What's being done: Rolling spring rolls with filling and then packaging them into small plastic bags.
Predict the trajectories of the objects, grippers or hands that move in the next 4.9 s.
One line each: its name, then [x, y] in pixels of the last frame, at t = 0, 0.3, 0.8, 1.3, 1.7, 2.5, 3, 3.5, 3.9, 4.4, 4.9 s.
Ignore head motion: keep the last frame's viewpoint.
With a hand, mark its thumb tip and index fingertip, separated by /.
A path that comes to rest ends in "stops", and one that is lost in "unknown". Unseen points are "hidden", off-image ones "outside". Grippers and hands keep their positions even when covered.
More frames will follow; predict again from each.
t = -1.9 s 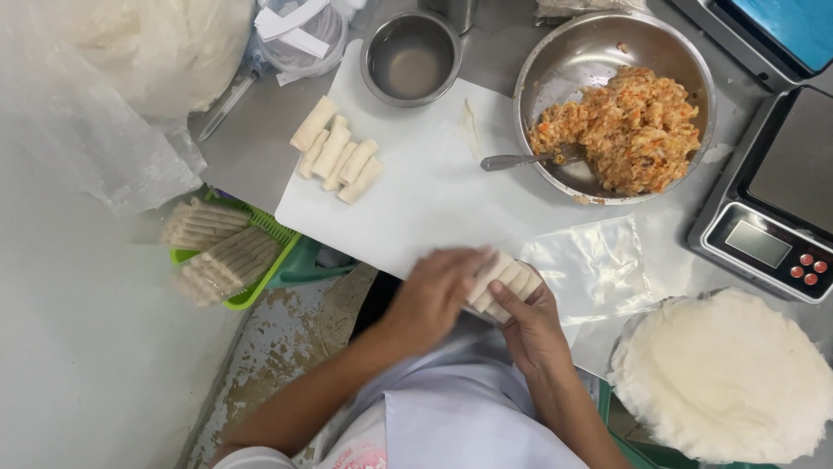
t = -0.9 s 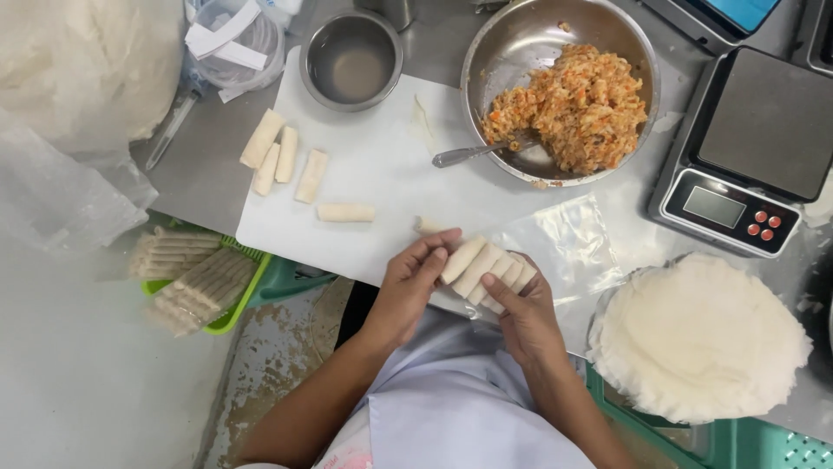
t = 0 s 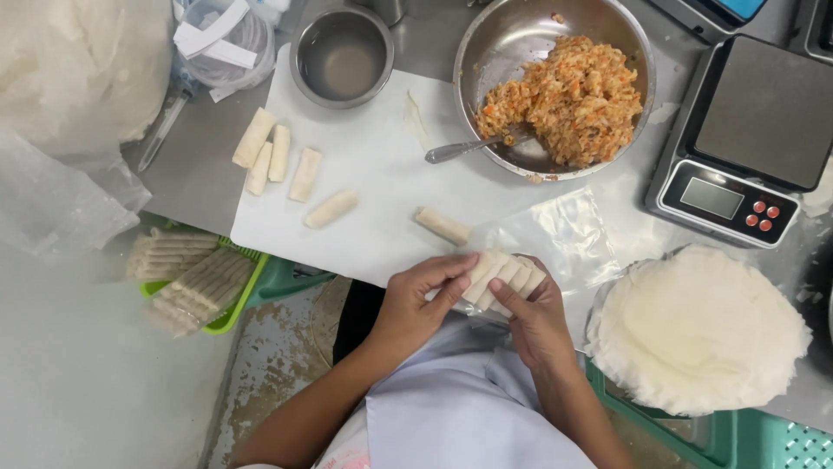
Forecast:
bunch of spring rolls: [502, 281] [501, 281] [497, 270] [508, 259] [389, 189] [475, 356] [455, 311] [454, 311] [440, 307] [447, 301] [452, 305]
small clear plastic bag: [549, 245] [549, 245] [549, 245] [549, 245] [542, 249] [559, 249] [551, 251] [541, 276] [551, 277] [537, 277] [522, 285]
spring roll: [478, 274] [475, 271] [477, 251] [488, 235] [363, 177] [464, 325] hidden hidden hidden hidden hidden
left hand: [471, 281]/[475, 260] [469, 276]/[474, 252] [475, 275]/[482, 232] [508, 283]/[488, 211] [399, 211]/[350, 158] [458, 376]/[482, 314] [449, 335]/[451, 285] [451, 336]/[464, 281] [432, 332]/[438, 268] [442, 320]/[445, 263] [451, 330]/[456, 278]
right hand: [488, 277]/[503, 262] [488, 279]/[503, 263] [508, 268]/[504, 242] [569, 275]/[542, 233] [466, 296]/[470, 286] [509, 308]/[506, 300] [495, 301]/[493, 302] [478, 306]/[476, 300] [501, 306]/[502, 306] [495, 320]/[493, 316] [470, 311]/[472, 308]

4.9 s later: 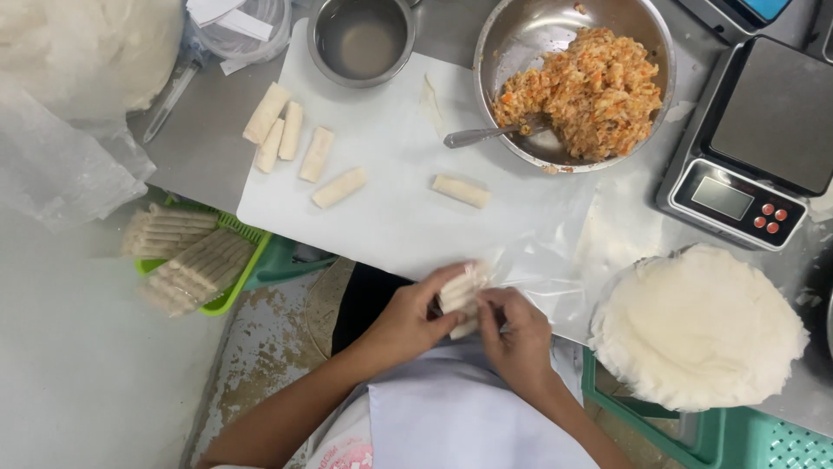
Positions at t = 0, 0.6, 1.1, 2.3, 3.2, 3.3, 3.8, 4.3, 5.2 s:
bunch of spring rolls: [463, 294] [469, 275] [452, 253] [471, 319] [595, 319] [613, 321] [552, 319] [545, 317] [518, 314]
small clear plastic bag: [531, 278] [517, 260] [465, 243] [424, 321] [564, 307] [582, 305] [516, 302] [510, 298] [483, 304]
spring roll: [461, 191] [461, 191] [461, 191] [461, 191] [457, 191] [459, 195] [473, 277] [454, 274] [461, 286]
left hand: [461, 319]/[468, 267] [461, 316]/[472, 252] [435, 278]/[427, 225] [463, 343]/[480, 283] [435, 191]/[447, 170] [442, 201]/[450, 187] [437, 278]/[453, 262] [414, 276]/[435, 259] [426, 291]/[448, 272]
right hand: [481, 301]/[483, 298] [472, 293]/[467, 293] [416, 310]/[412, 310] [495, 265]/[496, 270] [683, 291]/[632, 275] [710, 300]/[662, 277] [629, 275]/[581, 262] [624, 268]/[576, 246] [583, 257]/[531, 239]

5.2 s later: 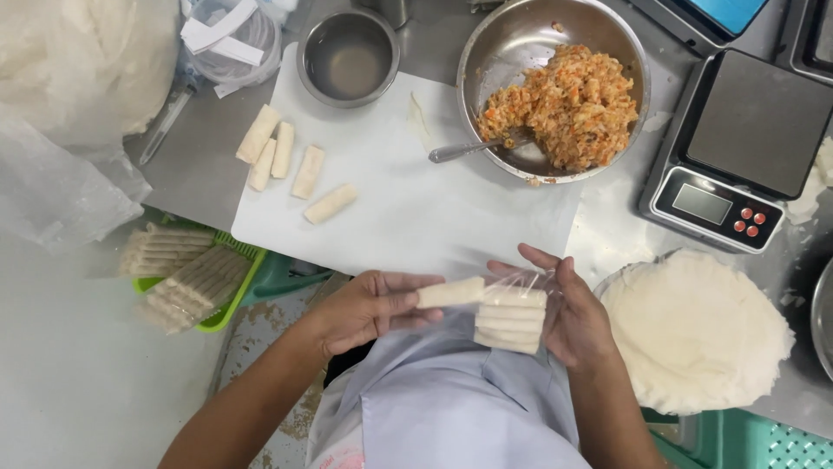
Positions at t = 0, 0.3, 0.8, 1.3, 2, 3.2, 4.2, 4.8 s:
bunch of spring rolls: [510, 319] [497, 312] [499, 303] [500, 302] [498, 300] [171, 129] [155, 119] [155, 119]
small clear plastic bag: [475, 310] [465, 304] [462, 291] [461, 290] [462, 287] [139, 111] stops
small clear plastic bag: hidden hidden hidden hidden hidden hidden outside [413, 243]
spring roll: [450, 293] [450, 282] [458, 260] [492, 271] [502, 271] [177, 85] hidden hidden
left hand: [418, 300]/[440, 280] [420, 289]/[437, 272] [435, 260]/[443, 257] [418, 280]/[432, 265] [429, 265]/[444, 255] [52, 49]/[65, 55] outside [319, 223]/[335, 229]
right hand: [570, 261]/[520, 246] [546, 250]/[500, 241] [448, 243]/[439, 241] [421, 257]/[421, 251] [441, 237]/[428, 220] [522, 279]/[515, 273] [511, 272]/[508, 268] [471, 282]/[471, 282]

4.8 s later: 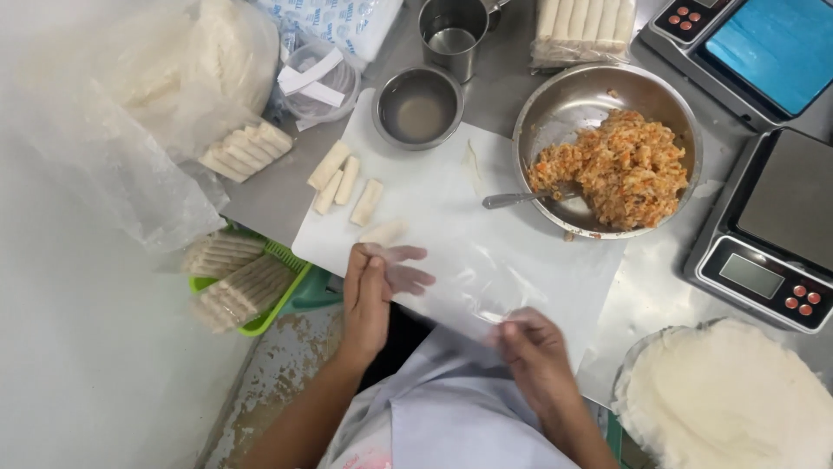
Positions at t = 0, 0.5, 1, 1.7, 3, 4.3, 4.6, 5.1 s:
small clear plastic bag: [458, 284] [515, 286] [558, 292] stops
spring roll: [381, 234] [385, 232] [474, 288] [480, 285] [480, 288] [496, 288] stops
spring roll: [367, 202] [367, 202] [368, 200] [465, 277] [466, 282] [483, 284] stops
spring roll: [328, 164] [328, 164] [328, 164] [328, 164] [335, 168] [470, 278] [470, 279] [468, 286]
spring roll: [328, 193] [328, 193] [328, 193] [328, 193] hidden [333, 192] [359, 217] [451, 279]
left hand: [377, 257]/[390, 264] [384, 243]/[389, 225] [371, 214]/[366, 191] [459, 282]/[465, 260] [335, 177]/[325, 156] [345, 203]/[331, 189] [360, 218]/[348, 203] [449, 280]/[449, 254]
right hand: [507, 326]/[506, 327] [480, 330]/[493, 313] [489, 286]/[469, 268] [479, 281]/[482, 272] [465, 277]/[464, 260] [475, 273]/[475, 264] [475, 275]/[476, 265] [465, 285]/[474, 267]

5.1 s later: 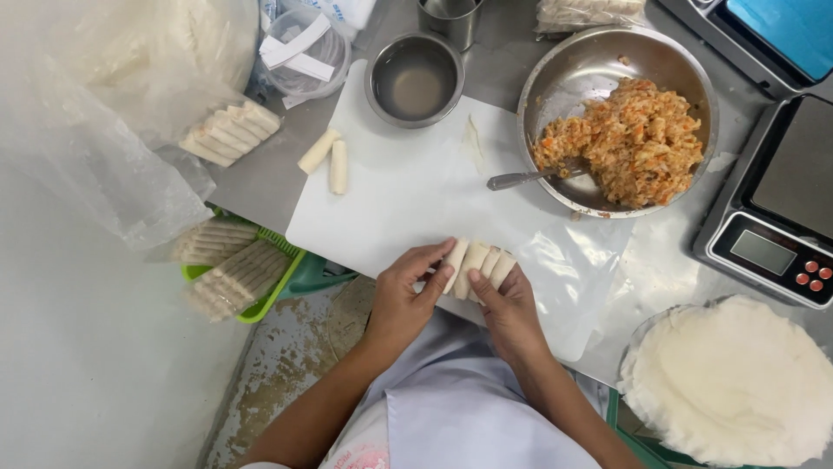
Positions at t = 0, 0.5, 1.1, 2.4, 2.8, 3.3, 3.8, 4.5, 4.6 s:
spring roll: [500, 274] [496, 270] [498, 266] [502, 273] [510, 276] [519, 275] [520, 278] [541, 279] [545, 280]
spring roll: [485, 272] [480, 267] [485, 259] [490, 267] [497, 272] [506, 272] [507, 273] [530, 270] [534, 272]
spring roll: [470, 270] [464, 265] [473, 256] [479, 262] [484, 271] [493, 270] [496, 271] [524, 265] [528, 268]
spring roll: [453, 264] [445, 249] [429, 231] stops
spring roll: [338, 167] [338, 167] [338, 167] [468, 259] [470, 271] [482, 267] [490, 271] [524, 261] [529, 265]
spring roll: [319, 150] [319, 150] [319, 150] [319, 150] [323, 146] [467, 262] [472, 265] [506, 247] [514, 248]
left hand: [451, 266]/[451, 238] [445, 258]/[443, 224] [472, 276]/[475, 240] [461, 280]/[464, 238] [325, 156]/[322, 130] [458, 270]/[467, 244] [465, 269]/[472, 242] [518, 290]/[501, 214] [527, 295]/[511, 217]
right hand: [468, 270]/[476, 250] [472, 266]/[474, 252] [476, 265]/[473, 245] [460, 266]/[473, 247] [471, 272]/[486, 255] [470, 267]/[488, 248] [473, 271]/[492, 250] [530, 262]/[519, 226] [534, 267]/[520, 229]

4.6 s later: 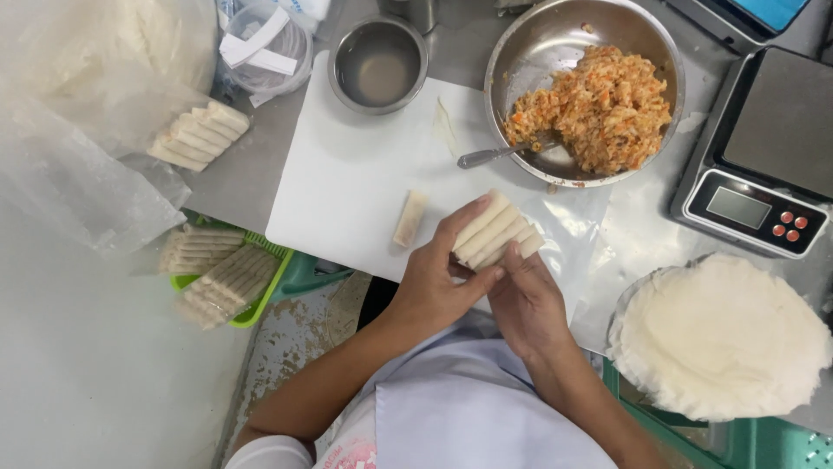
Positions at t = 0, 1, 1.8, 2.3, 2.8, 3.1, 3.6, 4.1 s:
small clear plastic bag: [553, 245] [541, 257] [532, 260] [521, 272] [492, 252] [489, 256] [478, 262] [451, 303]
spring roll: [519, 253] [461, 356] hidden hidden hidden hidden hidden hidden
spring roll: [508, 246] [452, 344] hidden hidden hidden hidden hidden hidden
spring roll: [497, 241] [445, 333] hidden hidden hidden hidden hidden hidden
spring roll: [487, 233] [433, 325] hidden hidden hidden hidden hidden hidden
spring roll: [479, 221] [426, 313] hidden hidden hidden hidden hidden hidden
left hand: [502, 269]/[479, 193] [436, 362]/[438, 296] [446, 341]/[449, 289] [455, 330]/[454, 274] [470, 284]/[450, 230] [477, 242]/[492, 228] [512, 269]/[508, 208] [504, 326]/[513, 265]
right hand: [506, 241]/[493, 206] [485, 320]/[494, 305] [489, 315]/[484, 306] [459, 320]/[454, 320] [450, 327]/[446, 328] [456, 324]/[449, 324] [441, 339]/[436, 342] [537, 283]/[538, 268]

